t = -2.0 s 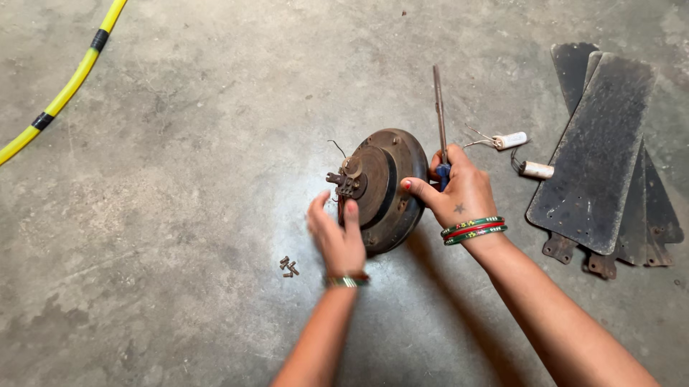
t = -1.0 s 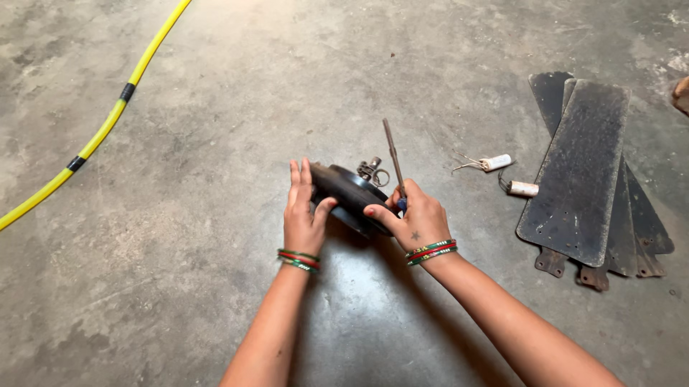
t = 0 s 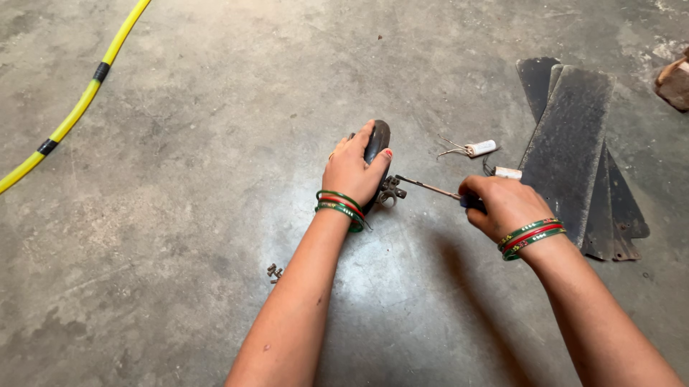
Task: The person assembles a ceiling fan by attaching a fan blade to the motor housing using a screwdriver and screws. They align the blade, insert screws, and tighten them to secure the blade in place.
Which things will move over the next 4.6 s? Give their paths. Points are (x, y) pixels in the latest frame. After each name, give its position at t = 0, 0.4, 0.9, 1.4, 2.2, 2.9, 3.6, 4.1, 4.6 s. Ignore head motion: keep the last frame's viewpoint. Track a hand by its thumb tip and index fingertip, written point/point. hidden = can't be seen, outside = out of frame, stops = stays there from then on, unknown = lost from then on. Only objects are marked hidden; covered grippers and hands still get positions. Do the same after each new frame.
round brown fan motor housing: (371, 172) (364, 171) (360, 173) (361, 173) (365, 181) (329, 179) (301, 184) (300, 187) (297, 199)
blue-handled screwdriver: (452, 196) (457, 206) (452, 208) (438, 209) (377, 230) (388, 199) (456, 228) stops
left hand: (385, 151)/(368, 120) (376, 147)/(360, 118) (372, 149)/(355, 120) (371, 151)/(355, 122) (380, 163)/(360, 135) (323, 146)/(308, 126) (277, 169)/(262, 158) (269, 167)/(259, 159) (253, 197)/(248, 204)
right hand: (472, 209)/(467, 199) (462, 209)/(459, 197) (457, 208)/(455, 194) (453, 207)/(451, 193) (429, 198)/(430, 195) (422, 189)/(427, 183) (339, 165)/(303, 154) (322, 166)/(347, 187) (332, 177)/(334, 162)

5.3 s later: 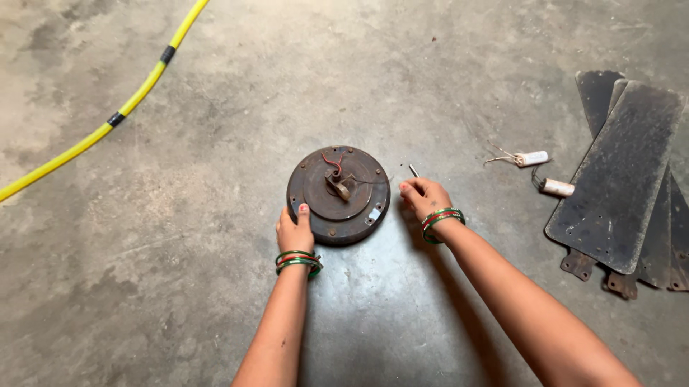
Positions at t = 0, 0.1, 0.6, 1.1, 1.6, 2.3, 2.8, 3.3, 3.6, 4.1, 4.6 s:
round brown fan motor housing: (338, 195) (340, 195) (348, 193) (449, 182) (455, 185) (365, 187) (370, 183) (376, 192) stops
blue-handled screwdriver: (415, 172) (415, 172) (415, 172) (415, 172) (415, 172) (415, 172) (415, 172) (452, 228) (508, 301) (508, 307) (508, 307)
left hand: (302, 205)/(292, 205) (300, 203)/(304, 206) (310, 197)/(314, 197) (398, 163)/(401, 169) (386, 159)/(411, 169) (301, 179)/(328, 186) (318, 170)/(327, 176) (371, 201)/(387, 156) (452, 221)/(489, 192) (513, 239)/(549, 208) (460, 180)/(472, 121)
right hand: (402, 186)/(402, 193) (398, 186)/(392, 192) (393, 179)/(389, 181) (518, 189)/(496, 187) (533, 192)/(501, 189) (430, 176)/(408, 174) (424, 182)/(413, 177) (450, 242)/(460, 220) (501, 317)/(509, 306) (541, 231)/(594, 188) (500, 184)/(544, 134)

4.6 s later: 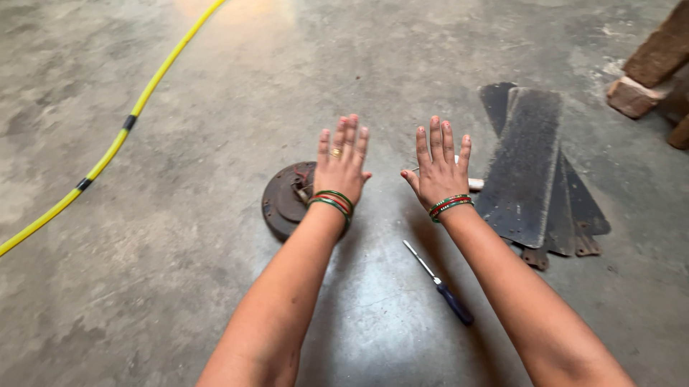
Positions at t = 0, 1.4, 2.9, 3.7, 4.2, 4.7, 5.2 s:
round brown fan motor housing: (301, 201) (301, 201) (301, 201) (301, 201) (301, 201) (309, 197) (320, 204)
left hand: (370, 175)/(363, 125) (277, 304)/(244, 271) (458, 260)/(487, 203) (423, 237)/(441, 196) (357, 246)/(363, 203) (321, 242)/(285, 203) (329, 233)/(276, 228)
right hand: (402, 173)/(421, 127) (282, 322)/(269, 274) (483, 217)/(512, 175) (464, 216)/(493, 181) (393, 197)/(410, 188) (347, 192)/(346, 200) (352, 216)/(350, 222)

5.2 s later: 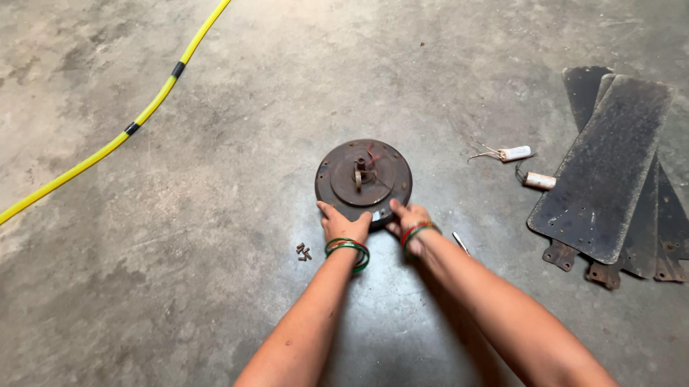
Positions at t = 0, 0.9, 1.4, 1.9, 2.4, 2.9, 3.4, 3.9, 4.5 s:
round brown fan motor housing: (363, 184) (373, 192) (374, 190) (374, 196) (376, 197) (376, 192) (372, 190) (369, 194) (372, 180)
left hand: (368, 216)/(313, 202) (355, 225)/(334, 211) (344, 218)/(322, 194) (373, 211)/(330, 193) (368, 224)/(326, 213) (349, 201)/(326, 198) (357, 201)/(315, 195) (374, 223)/(322, 217) (350, 192)/(346, 181)
right hand: (393, 200)/(389, 205) (417, 176)/(409, 187) (416, 195)/(408, 209) (431, 209)/(442, 199) (419, 182)/(413, 187) (422, 182)/(420, 181) (408, 197)/(411, 188) (401, 198)/(404, 202) (386, 204)/(391, 206)

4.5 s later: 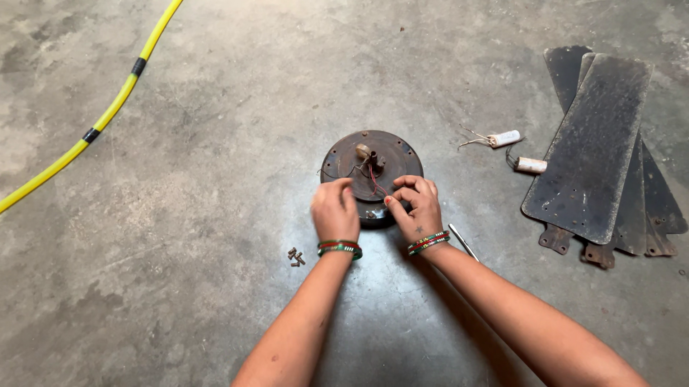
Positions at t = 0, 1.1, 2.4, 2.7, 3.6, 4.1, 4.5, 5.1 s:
left hand: (349, 191)/(344, 180) (380, 200)/(380, 202) (369, 193)/(359, 192) (374, 197)/(369, 194) (339, 162)/(339, 161) (357, 183)/(348, 155) (349, 188)/(346, 162) (360, 194)/(351, 160)
right hand: (389, 201)/(394, 203) (386, 199)/(387, 194) (400, 187)/(396, 184) (405, 180)/(400, 177) (398, 182)/(397, 176) (391, 168)/(385, 151) (380, 186)/(373, 168) (373, 197)/(392, 165)

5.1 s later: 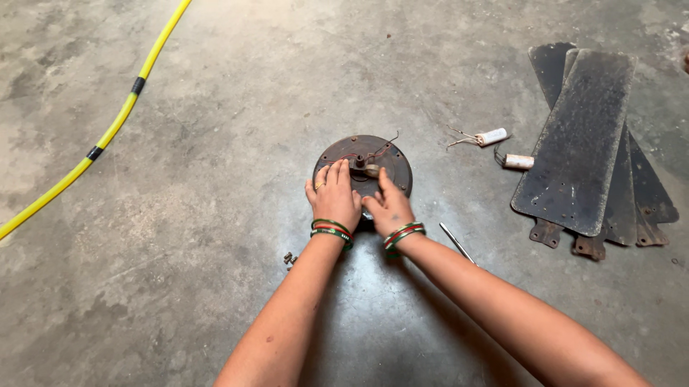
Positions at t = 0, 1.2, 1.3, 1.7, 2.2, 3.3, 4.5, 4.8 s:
dark metal fan blade: (576, 144) (576, 144) (576, 144) (579, 134) (597, 135) (600, 156) (566, 249) (572, 252)
left hand: (354, 194)/(343, 161) (442, 227)/(454, 193) (451, 234)/(463, 201) (478, 241)/(489, 204) (486, 228)/(468, 199) (401, 159)/(422, 175) (393, 189)/(404, 195) (396, 191)/(406, 197)
right hand: (367, 197)/(385, 165) (519, 188)/(531, 170) (559, 191)/(578, 176) (571, 203)/(607, 191) (597, 187)/(606, 187) (553, 164)/(559, 153) (483, 209)/(508, 199) (486, 217)/(513, 192)

